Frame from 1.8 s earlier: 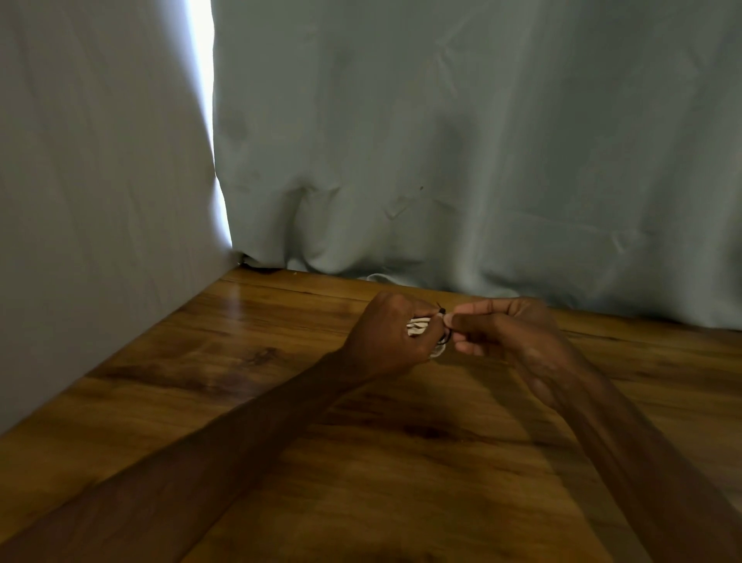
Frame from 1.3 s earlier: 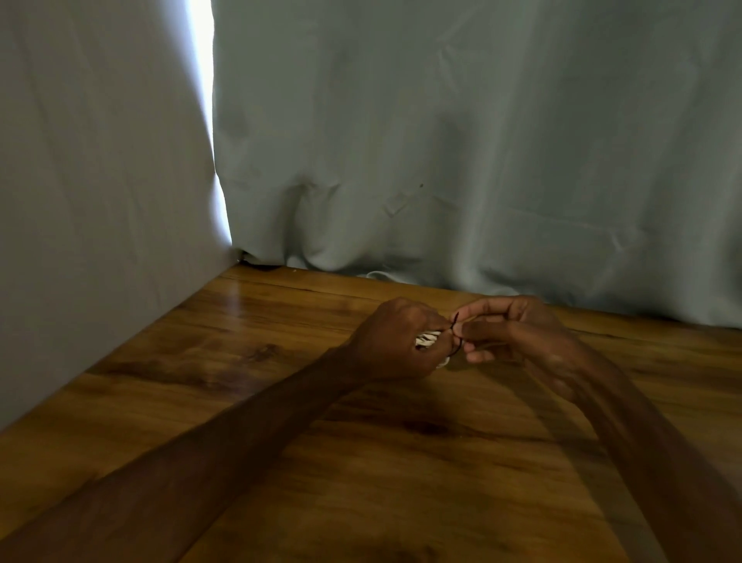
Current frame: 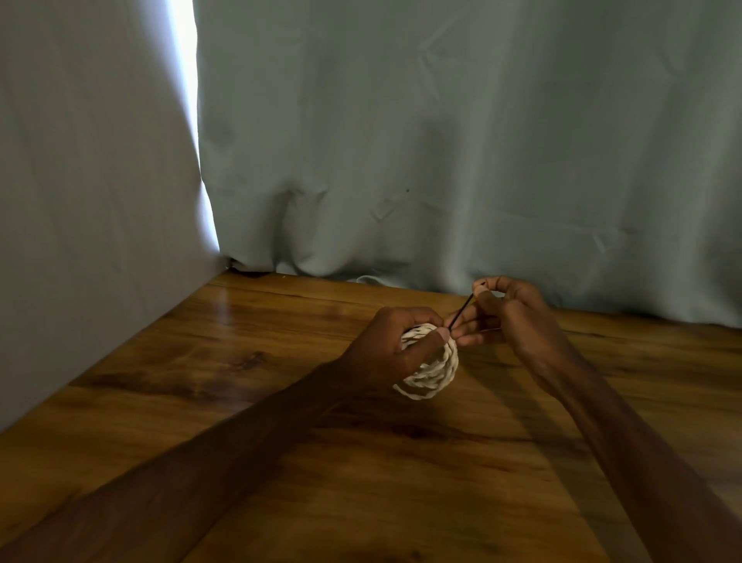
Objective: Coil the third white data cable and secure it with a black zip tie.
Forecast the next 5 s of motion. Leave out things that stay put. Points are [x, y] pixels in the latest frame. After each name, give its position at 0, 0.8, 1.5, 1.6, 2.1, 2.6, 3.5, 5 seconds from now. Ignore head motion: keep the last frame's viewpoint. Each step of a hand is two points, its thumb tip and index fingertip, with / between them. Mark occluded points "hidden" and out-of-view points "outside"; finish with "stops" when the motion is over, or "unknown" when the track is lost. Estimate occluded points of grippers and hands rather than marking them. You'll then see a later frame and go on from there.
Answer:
coiled white data cable: [427, 362] [426, 355] [414, 345] [414, 342] [420, 345] [423, 347] stops
black zip tie: [460, 311] [460, 299] [441, 308] [441, 308] [445, 300] [444, 304] [445, 302] [445, 314]
left hand: [442, 328]/[444, 336] [445, 322]/[445, 331] [429, 316]/[430, 315] [428, 312]/[429, 313] [435, 318]/[436, 313] [439, 319]/[438, 317] [436, 318]/[438, 315] [442, 327]/[444, 327]
right hand: [476, 289]/[466, 291] [479, 280]/[471, 281] [471, 310]/[453, 305] [471, 318]/[453, 305] [461, 305]/[458, 291] [456, 302]/[454, 290] [456, 301]/[454, 288] [456, 313]/[453, 305]

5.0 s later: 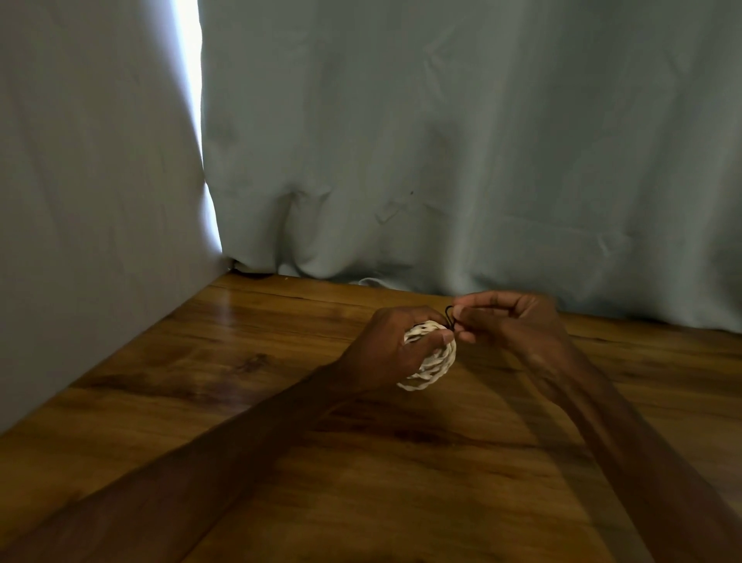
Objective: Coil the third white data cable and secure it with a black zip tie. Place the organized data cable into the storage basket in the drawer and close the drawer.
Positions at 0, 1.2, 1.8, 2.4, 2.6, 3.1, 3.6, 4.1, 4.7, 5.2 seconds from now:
coiled white data cable: [428, 355] [422, 337] [649, 391] outside hidden hidden hidden hidden hidden hidden
black zip tie: [450, 317] [428, 286] [655, 333] outside hidden hidden hidden hidden hidden hidden
left hand: [446, 330]/[448, 330] [427, 296]/[436, 307] [620, 355]/[619, 354] outside unknown
right hand: [461, 317]/[458, 309] [434, 343]/[429, 328] [704, 403]/[673, 386] unknown

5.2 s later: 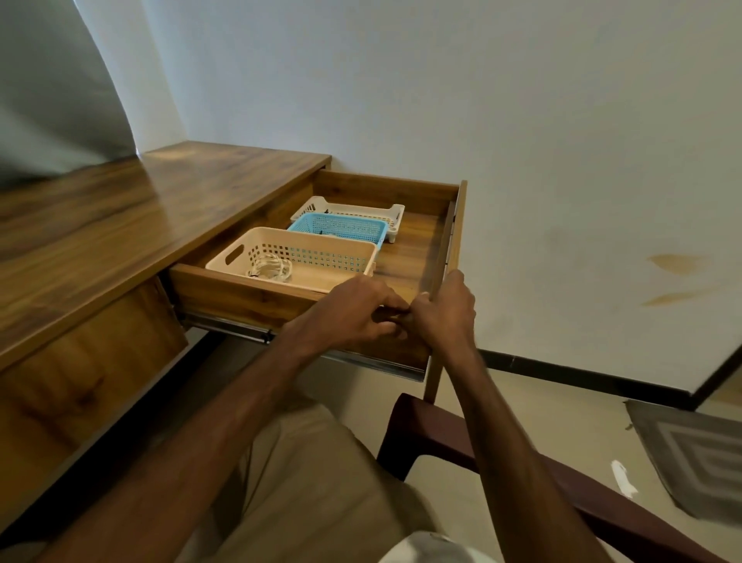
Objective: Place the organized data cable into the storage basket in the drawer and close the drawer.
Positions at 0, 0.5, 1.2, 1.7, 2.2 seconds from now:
wooden drawer: [342, 261] [320, 260] [300, 236] [280, 242] [278, 233]
left hand: [407, 330]/[417, 311] [337, 327]/[351, 296] [259, 285]/[197, 235] [212, 270]/[159, 232] [183, 265]/[159, 238]
right hand: [420, 297]/[438, 281] [346, 282]/[373, 266] [282, 272]/[300, 259] [233, 258]/[256, 244] [209, 257]/[232, 243]

